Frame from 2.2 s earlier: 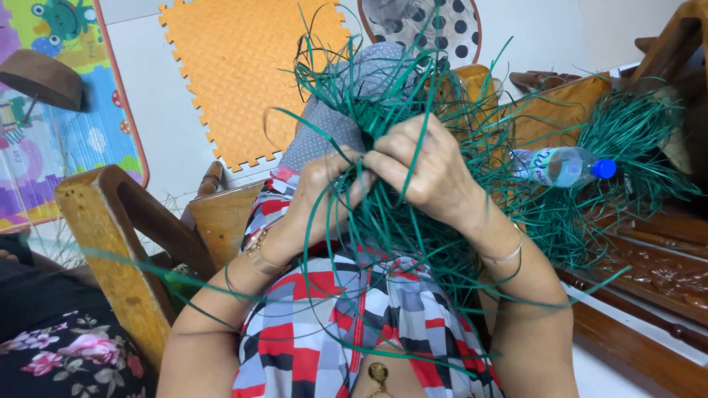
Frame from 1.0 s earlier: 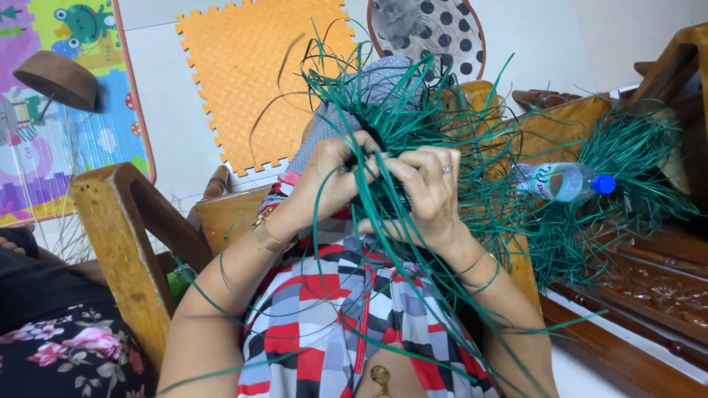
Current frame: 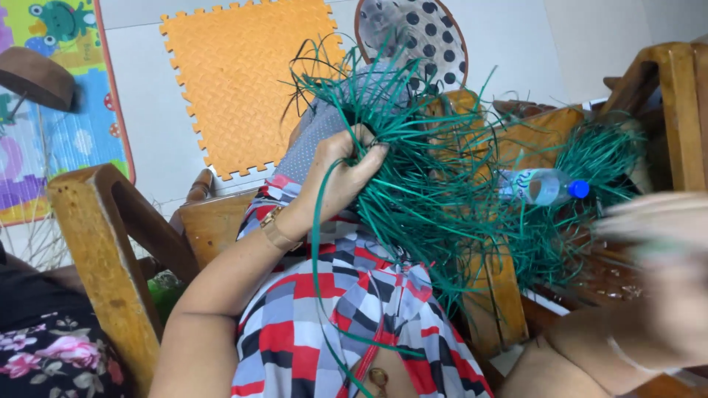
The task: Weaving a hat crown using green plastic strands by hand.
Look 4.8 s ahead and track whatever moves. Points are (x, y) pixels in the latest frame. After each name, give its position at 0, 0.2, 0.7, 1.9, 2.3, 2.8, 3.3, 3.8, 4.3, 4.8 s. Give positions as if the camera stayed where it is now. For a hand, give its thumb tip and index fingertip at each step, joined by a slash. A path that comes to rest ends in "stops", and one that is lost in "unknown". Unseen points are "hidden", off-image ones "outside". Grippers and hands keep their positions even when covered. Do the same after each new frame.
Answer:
green woven hat crown with loose strands: (393, 166) (394, 168) (366, 173) (375, 179) (383, 179) (386, 181) (391, 191) (387, 177) (383, 171) (381, 167)
left hand: (382, 149)/(377, 156) (379, 154)/(375, 165) (277, 81)/(277, 96) (356, 173)/(353, 178) (368, 175)/(362, 181) (366, 178)/(336, 182) (353, 163)/(344, 138) (350, 151)/(347, 150) (303, 136)/(306, 139) (147, 125)/(147, 121)

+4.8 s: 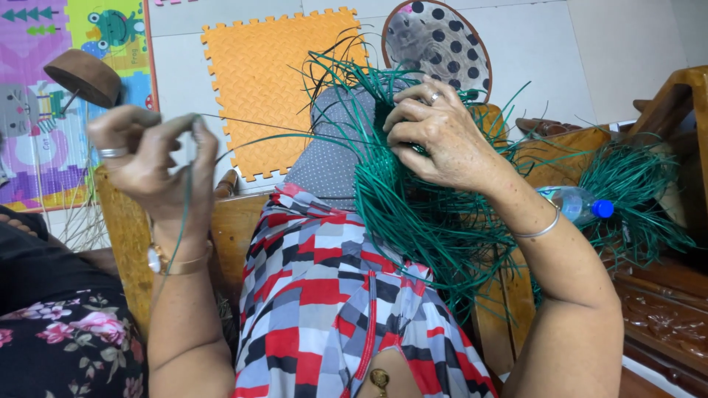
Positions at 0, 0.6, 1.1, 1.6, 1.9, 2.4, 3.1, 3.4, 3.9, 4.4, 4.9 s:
left hand: (191, 118)/(191, 114) (123, 191)/(122, 211) (329, 178)/(328, 171) (345, 172)/(347, 173) (348, 179)/(350, 173) (370, 183)/(368, 178) (380, 172)/(379, 173) (385, 174)/(383, 175) (387, 175)/(383, 167) (381, 172)/(381, 170) (352, 170)/(357, 177)
right hand: (395, 145)/(395, 150) (400, 145)/(402, 145) (385, 157)/(388, 158) (391, 191)/(397, 182) (383, 203)/(388, 198) (391, 213)/(381, 217) (433, 19)/(429, 47) (383, 166)/(376, 155) (382, 167)/(387, 163) (373, 153)/(386, 152) (379, 147)/(394, 148)

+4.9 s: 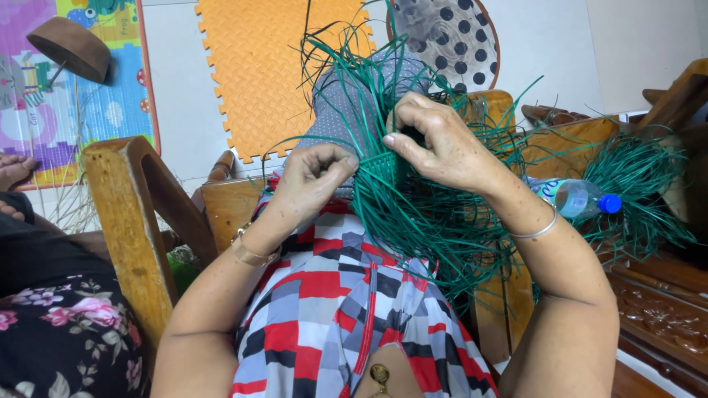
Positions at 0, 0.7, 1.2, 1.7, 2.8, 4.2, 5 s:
green woven hat crown with loose strands: (398, 168) (400, 168) (401, 168) (409, 166) (418, 166) (402, 164) (404, 161)
left hand: (355, 160)/(360, 168) (361, 167)/(365, 165) (367, 165)/(369, 164) (374, 166)/(376, 162) (384, 169)/(382, 173) (366, 162)/(368, 159) (372, 172)/(376, 170)
right hand: (385, 136)/(400, 138) (390, 137)/(405, 139) (392, 140)/(405, 140) (410, 191)/(421, 188) outside/(695, 309) (379, 163)/(371, 169) (384, 178)/(377, 179)

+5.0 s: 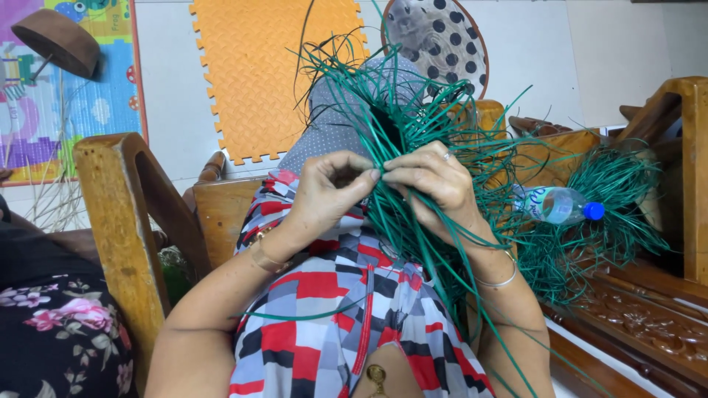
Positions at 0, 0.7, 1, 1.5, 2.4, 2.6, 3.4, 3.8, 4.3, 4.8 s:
green woven hat crown with loose strands: (409, 164) (414, 160) (413, 163) (410, 159) (402, 161) (398, 161) (374, 159) (405, 168) (408, 163) (402, 167)
left hand: (377, 174)/(380, 172) (379, 171)/(381, 168) (382, 172)/(385, 172) (383, 182)/(378, 179) (369, 180)/(371, 179) (366, 186)/(363, 183) (371, 190)/(365, 182) (379, 186)/(380, 181) (380, 187)/(381, 177) (370, 177)/(376, 174)
right hand: (391, 179)/(384, 180) (388, 182)/(390, 180) (389, 191)/(385, 186) (385, 169)/(381, 165) (378, 184)/(371, 182) (370, 173)/(361, 171) (359, 180)/(350, 176) (387, 180)/(381, 172) (389, 180)/(378, 174) (387, 189)/(382, 187)

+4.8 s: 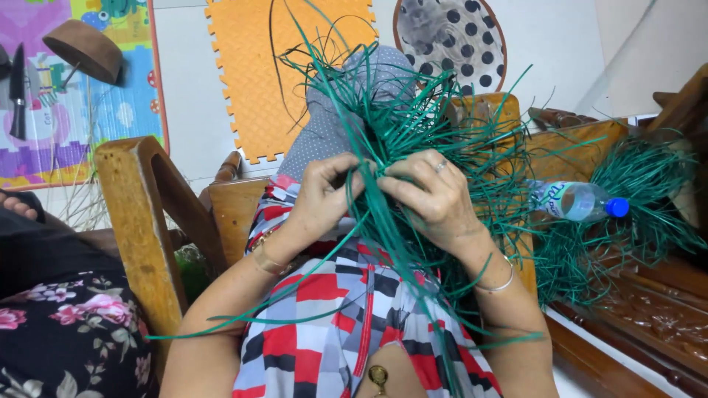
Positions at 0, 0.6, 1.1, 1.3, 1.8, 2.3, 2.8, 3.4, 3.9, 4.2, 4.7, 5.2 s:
green woven hat crown with loose strands: (404, 164) (406, 163) (411, 163) (406, 164) (407, 162) (409, 159) (413, 163) (405, 165) (410, 161) (405, 159) (389, 154) (405, 157)
left hand: (372, 174)/(379, 171) (387, 181)/(388, 176) (395, 186)/(389, 180) (387, 180)/(384, 174) (390, 183)/(386, 178) (376, 166)/(379, 167) (388, 162)/(378, 169) (383, 137)/(374, 147) (389, 134)/(381, 147) (384, 145)/(379, 154) (375, 101)/(372, 107) outside/(289, 3)
right hand: (387, 187)/(383, 185) (387, 172)/(380, 166) (403, 191)/(384, 173) (393, 170)/(386, 168) (382, 164)/(385, 162) (396, 196)/(398, 193) (380, 231)/(394, 197) (587, 146)/(574, 167) unknown

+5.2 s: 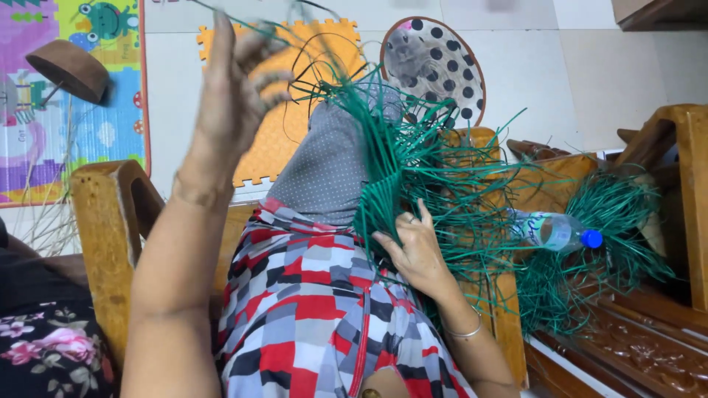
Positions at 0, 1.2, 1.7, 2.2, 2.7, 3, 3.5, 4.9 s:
green woven hat crown with loose strands: (392, 188) (404, 191) (394, 189) (373, 190) (376, 189) (379, 189) (376, 193) (381, 195)
left hand: (233, 31)/(284, 43) (385, 184)/(382, 174) (372, 175)/(371, 179) (312, 238)/(293, 259) (356, 186)/(356, 177) (358, 183)/(351, 183) (282, 187)/(280, 187) (344, 202)/(346, 207)
right hand: (375, 236)/(397, 247) (246, 235)/(252, 240) (273, 277)/(270, 255) (353, 223)/(370, 226) (381, 178)/(373, 166) (361, 179)/(358, 173) (366, 171)/(376, 175) (364, 228)/(380, 230)

